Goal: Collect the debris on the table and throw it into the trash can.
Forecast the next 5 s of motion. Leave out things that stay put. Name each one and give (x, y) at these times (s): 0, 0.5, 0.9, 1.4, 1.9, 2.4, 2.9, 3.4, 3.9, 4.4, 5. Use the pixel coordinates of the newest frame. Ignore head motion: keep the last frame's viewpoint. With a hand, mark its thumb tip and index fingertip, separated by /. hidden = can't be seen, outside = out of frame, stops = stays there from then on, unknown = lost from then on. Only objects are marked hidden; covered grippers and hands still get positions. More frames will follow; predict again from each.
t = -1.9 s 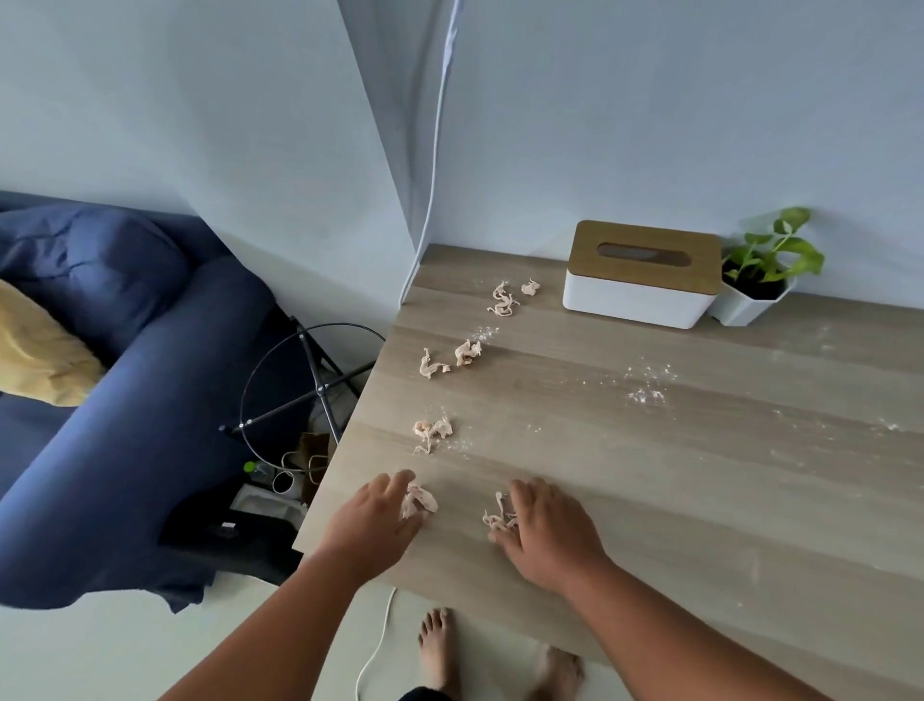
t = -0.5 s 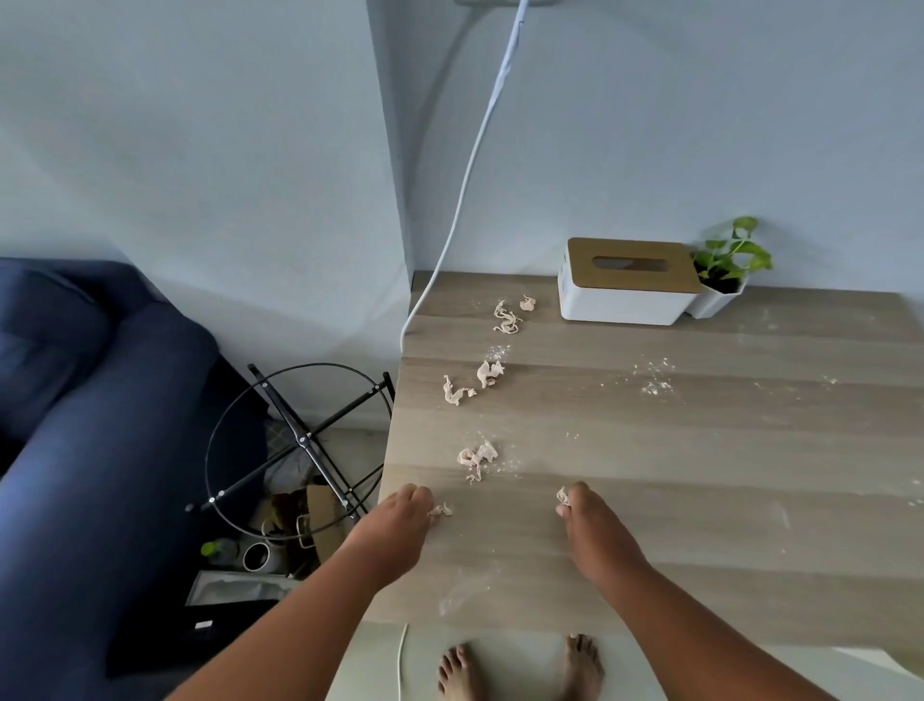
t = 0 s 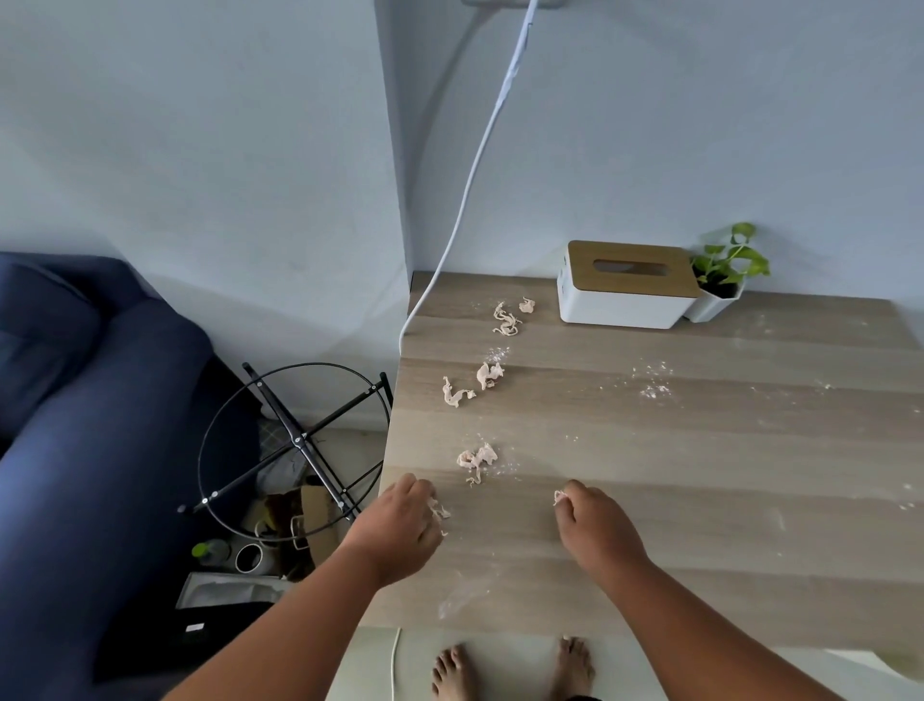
beige debris scrap: (557, 497) (558, 475) hidden hidden hidden hidden hidden hidden hidden hidden hidden
left hand: (435, 515)/(435, 501) (430, 494)/(427, 495) (473, 462)/(456, 457) (458, 435)/(452, 436) (462, 396)/(441, 395) (447, 395)/(440, 400) (459, 360)/(462, 360) (505, 322)/(496, 308) (507, 315)/(500, 318) (501, 325)/(490, 331) (490, 358)/(490, 371)
right hand: (566, 498)/(564, 508) (568, 485)/(562, 480) (552, 441)/(555, 449) (542, 408)/(537, 407) (507, 366)/(522, 369) (484, 388)/(499, 383) (525, 341)/(524, 340) (530, 318)/(529, 302) (535, 316)/(535, 311) (538, 320)/(547, 329) (563, 350)/(568, 364)

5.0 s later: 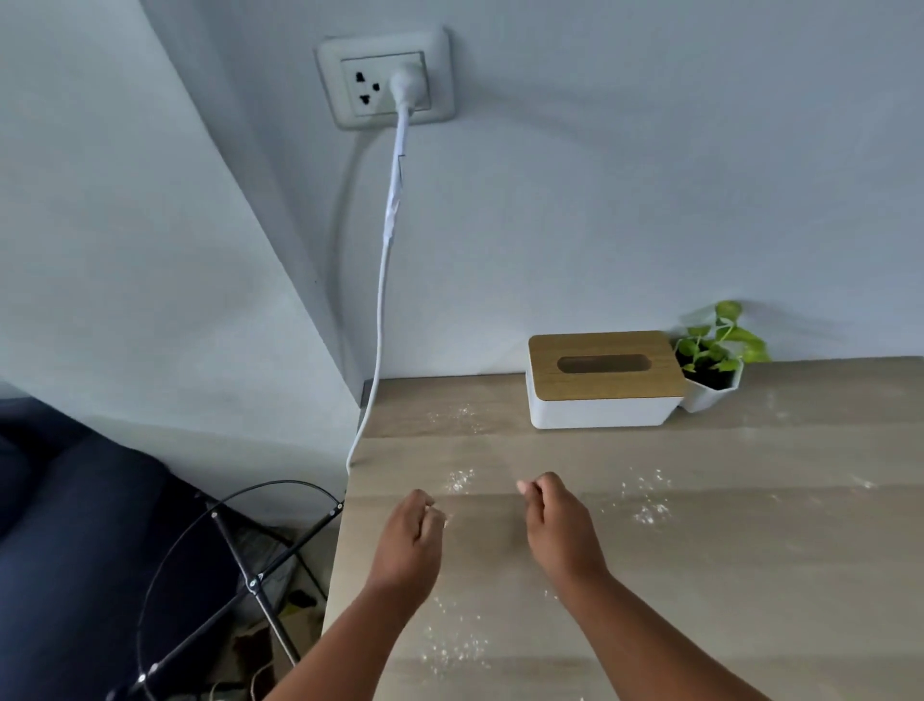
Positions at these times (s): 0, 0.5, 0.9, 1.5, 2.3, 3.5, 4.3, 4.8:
left hand: (435, 511)/(435, 528) (420, 607)/(436, 617) (480, 688)/outside outside outside outside outside outside
right hand: (527, 485)/(533, 505) (565, 606)/(553, 623) outside outside outside outside outside outside

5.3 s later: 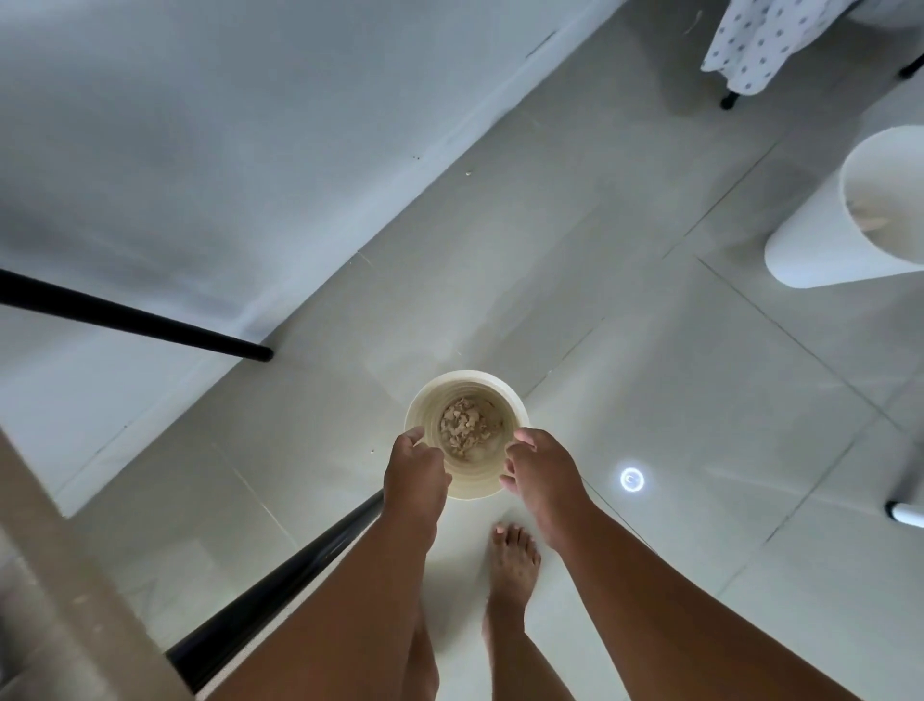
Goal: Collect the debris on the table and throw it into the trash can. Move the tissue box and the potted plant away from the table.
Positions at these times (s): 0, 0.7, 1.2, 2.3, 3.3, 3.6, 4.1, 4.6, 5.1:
left hand: (430, 457)/(423, 424) (70, 656)/(77, 616) outside unknown
right hand: (516, 449)/(514, 426) (329, 522)/(321, 473) outside outside outside outside outside outside outside

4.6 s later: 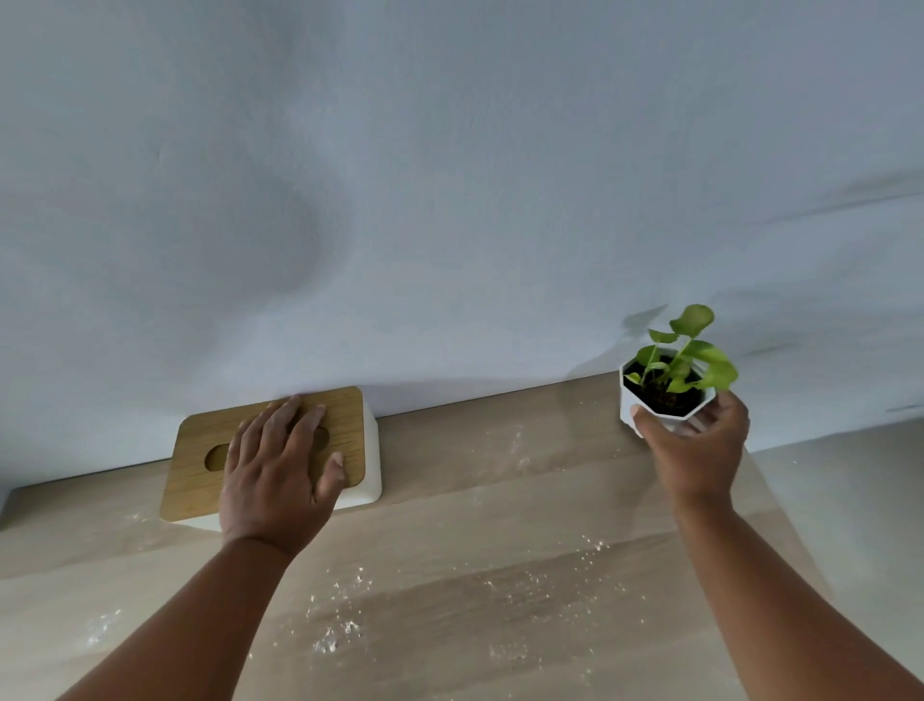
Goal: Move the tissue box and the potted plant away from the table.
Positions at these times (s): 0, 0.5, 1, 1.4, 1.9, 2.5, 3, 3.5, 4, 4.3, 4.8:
white tissue box with wooden lid: (271, 457) (271, 457) (271, 457) (271, 457) (271, 457) (312, 451) (428, 446) (529, 415) (539, 408) (540, 408) (542, 416)
left hand: (335, 454)/(314, 414) (333, 455)/(313, 414) (333, 456)/(314, 414) (335, 456)/(314, 407) (202, 482)/(153, 437) (214, 517)/(181, 473) (348, 506)/(325, 458) (484, 465)/(459, 428) (501, 458)/(475, 423) (501, 455)/(469, 418) (493, 509)/(446, 468)
right hand: (637, 410)/(694, 381) (638, 398)/(698, 378) (629, 406)/(697, 386) (557, 459)/(618, 435) (321, 524)/(386, 456) (321, 502)/(372, 448) (473, 495)/(515, 444) (598, 448)/(629, 402) (610, 433)/(639, 385) (611, 434)/(638, 389) (641, 465)/(663, 428)

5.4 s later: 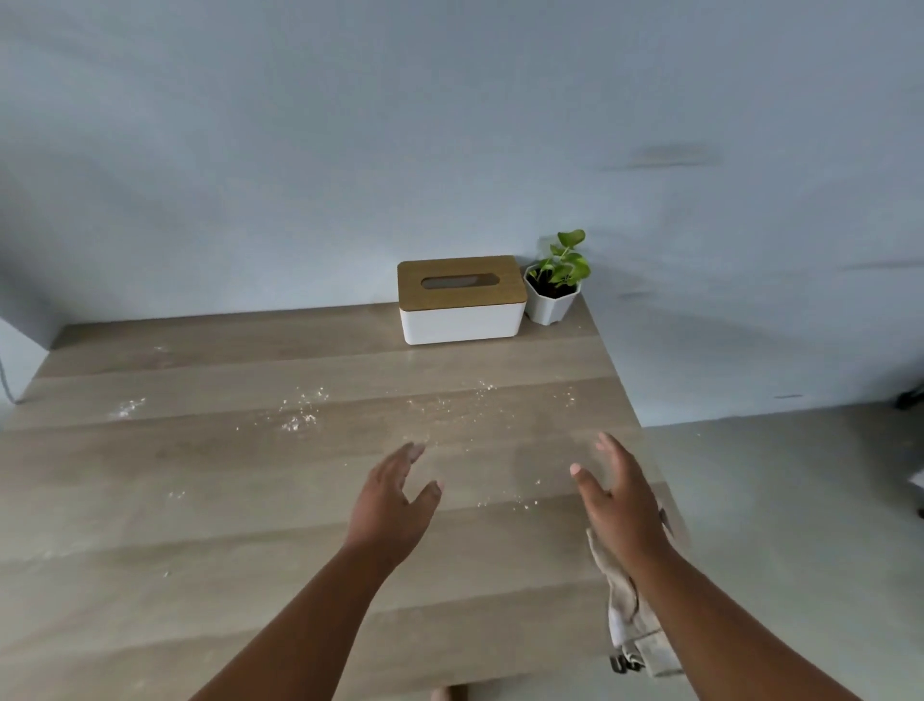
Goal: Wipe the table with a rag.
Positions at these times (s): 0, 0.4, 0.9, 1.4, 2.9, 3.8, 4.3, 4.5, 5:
beige rag: (632, 600) (650, 571) (653, 570) (642, 536) (604, 542) (606, 510) (629, 544) (613, 465) (623, 510)
left hand: (438, 482)/(422, 441) (478, 587)/(465, 518) (498, 589)/(465, 534) (506, 580)/(466, 526) (492, 576)/(460, 524) stops
right hand: (576, 467)/(598, 434) (613, 587)/(620, 541) (612, 583)/(614, 536) (610, 539)/(610, 495) (576, 559)/(567, 509) (575, 518)/(567, 479) (598, 552)/(590, 508) (584, 459)/(588, 428) (602, 519)/(588, 481)

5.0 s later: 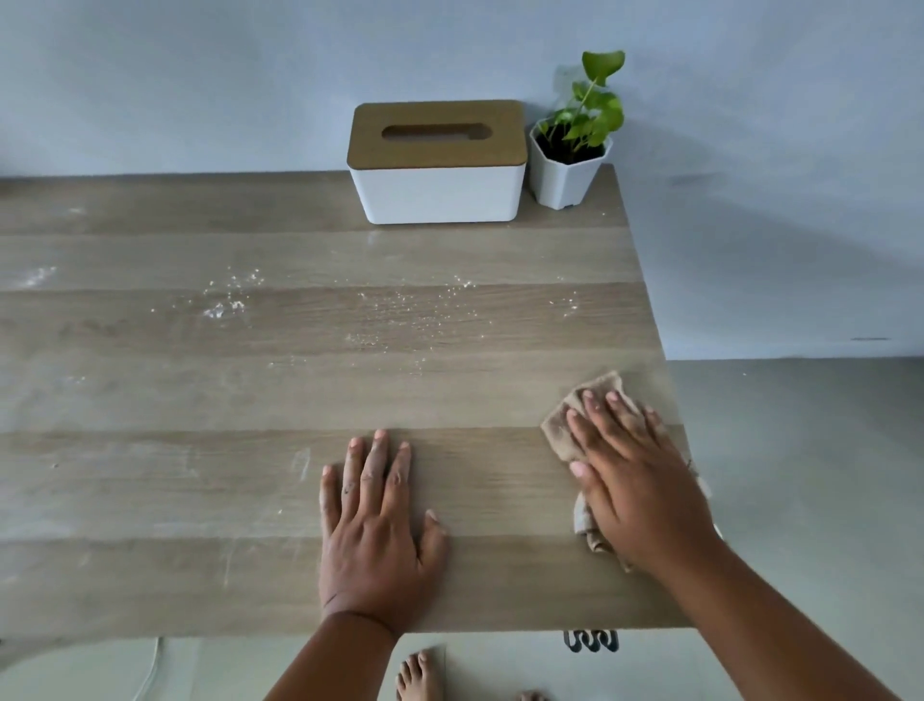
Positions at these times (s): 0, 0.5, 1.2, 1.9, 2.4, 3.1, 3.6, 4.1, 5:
beige rag: (614, 455) (549, 337) (519, 286) (500, 308) (577, 336) (579, 375) (484, 406) (523, 333) (463, 281)
right hand: (585, 463)/(576, 413) (514, 340)/(516, 305) (484, 282)/(492, 253) (462, 304)/(469, 271) (537, 326)/(550, 291) (540, 372)/(549, 334) (446, 414)/(442, 368) (487, 323)/(496, 287) (430, 271)/(443, 242)

